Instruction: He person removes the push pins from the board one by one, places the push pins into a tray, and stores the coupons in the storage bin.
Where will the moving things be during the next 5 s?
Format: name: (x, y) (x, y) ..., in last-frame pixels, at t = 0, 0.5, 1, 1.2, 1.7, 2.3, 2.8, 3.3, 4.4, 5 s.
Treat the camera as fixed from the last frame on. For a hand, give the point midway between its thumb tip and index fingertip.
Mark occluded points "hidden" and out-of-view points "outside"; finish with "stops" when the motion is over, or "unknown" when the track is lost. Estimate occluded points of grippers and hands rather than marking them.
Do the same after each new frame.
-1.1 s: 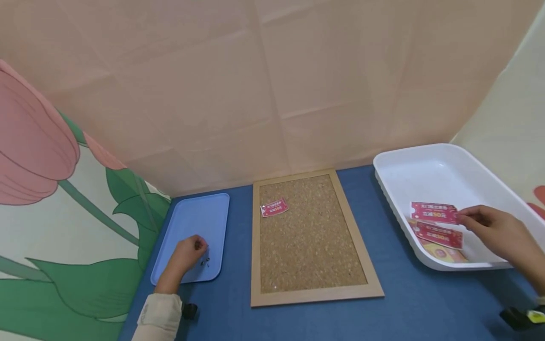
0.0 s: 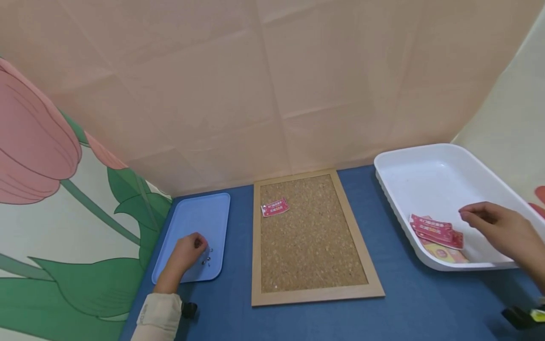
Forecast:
left hand: (215, 245) (226, 233) (254, 218) (260, 217) (266, 215) (271, 214) (273, 212) (273, 209) stops
right hand: (471, 214) (433, 203) (362, 207) (352, 210) (341, 212) (328, 210) (319, 210) (311, 210) (297, 206) (297, 203)

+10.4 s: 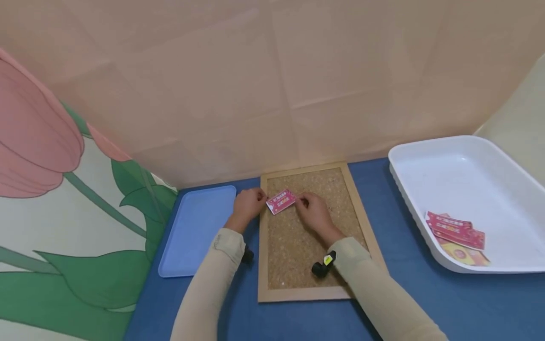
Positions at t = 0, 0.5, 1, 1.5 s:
pink coupon: (281, 202) (288, 192) (301, 183) (310, 186)
left hand: (275, 199) (269, 199) (270, 199) (264, 202)
right hand: (306, 200) (316, 193) (329, 185) (338, 186)

